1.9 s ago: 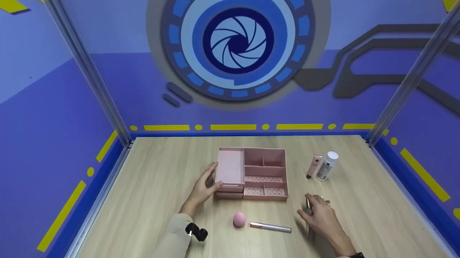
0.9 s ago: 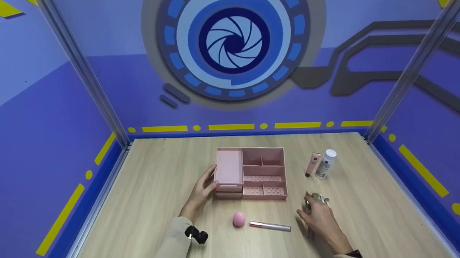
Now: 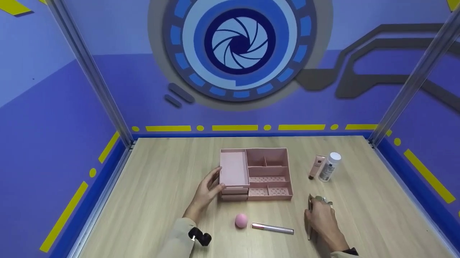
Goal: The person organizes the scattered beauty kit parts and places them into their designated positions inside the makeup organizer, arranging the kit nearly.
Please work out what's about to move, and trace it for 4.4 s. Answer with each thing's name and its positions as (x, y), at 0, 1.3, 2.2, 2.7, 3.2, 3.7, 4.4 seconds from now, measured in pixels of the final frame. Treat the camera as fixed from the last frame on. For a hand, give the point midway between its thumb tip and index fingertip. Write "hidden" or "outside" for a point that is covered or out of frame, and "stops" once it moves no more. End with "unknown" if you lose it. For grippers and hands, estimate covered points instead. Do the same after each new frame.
white-handled makeup brush: (310, 217) (303, 197) (279, 174) (269, 167) (258, 164) (251, 164) (239, 163)
right hand: (311, 209) (303, 193) (281, 168) (270, 160) (259, 157) (253, 157) (241, 157)

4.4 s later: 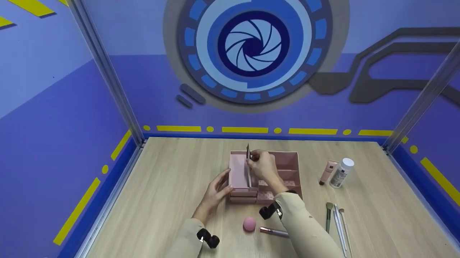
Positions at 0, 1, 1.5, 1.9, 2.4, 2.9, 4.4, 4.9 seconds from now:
white-handled makeup brush: (249, 166) (234, 171) stops
right hand: (251, 160) (241, 161) (244, 163) (251, 164) (261, 166) (276, 171) (307, 181) (319, 186)

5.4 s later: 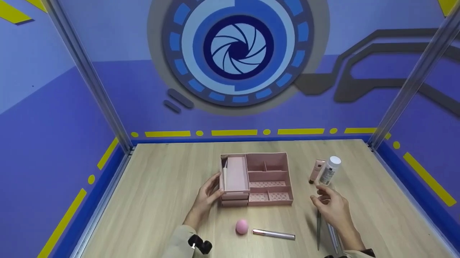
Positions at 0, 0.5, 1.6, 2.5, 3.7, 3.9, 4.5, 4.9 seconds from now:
right hand: (316, 193) (317, 200) (315, 211) (312, 212) (321, 212) (324, 213) (322, 213) (319, 209)

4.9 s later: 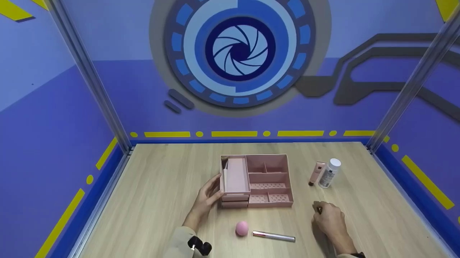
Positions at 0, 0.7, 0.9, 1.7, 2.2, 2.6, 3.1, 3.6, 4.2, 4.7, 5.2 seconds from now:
green-handled makeup brush: (320, 224) (310, 211) (307, 207) (293, 195) (286, 188) (279, 183) (273, 179) (262, 175) (251, 173) (244, 174) (240, 172)
right hand: (318, 212) (309, 200) (305, 197) (292, 183) (285, 177) (278, 169) (271, 164) (262, 160) (252, 158) (245, 160) (241, 159)

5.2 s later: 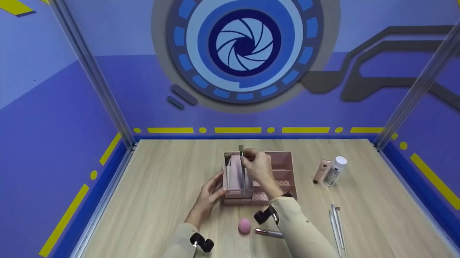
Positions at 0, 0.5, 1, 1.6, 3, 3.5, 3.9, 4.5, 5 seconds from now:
green-handled makeup brush: (243, 170) (241, 168) (240, 167) (237, 169) (231, 174) stops
right hand: (245, 157) (243, 155) (242, 154) (240, 156) (244, 159) (248, 160) (250, 161) (258, 166) (267, 168)

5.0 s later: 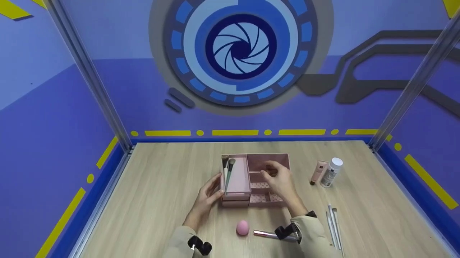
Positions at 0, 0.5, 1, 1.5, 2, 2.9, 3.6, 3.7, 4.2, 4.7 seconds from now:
right hand: (265, 170) (277, 174) (289, 177) (300, 180) (310, 184) (331, 194) (339, 201) (339, 202) (340, 208) (339, 214)

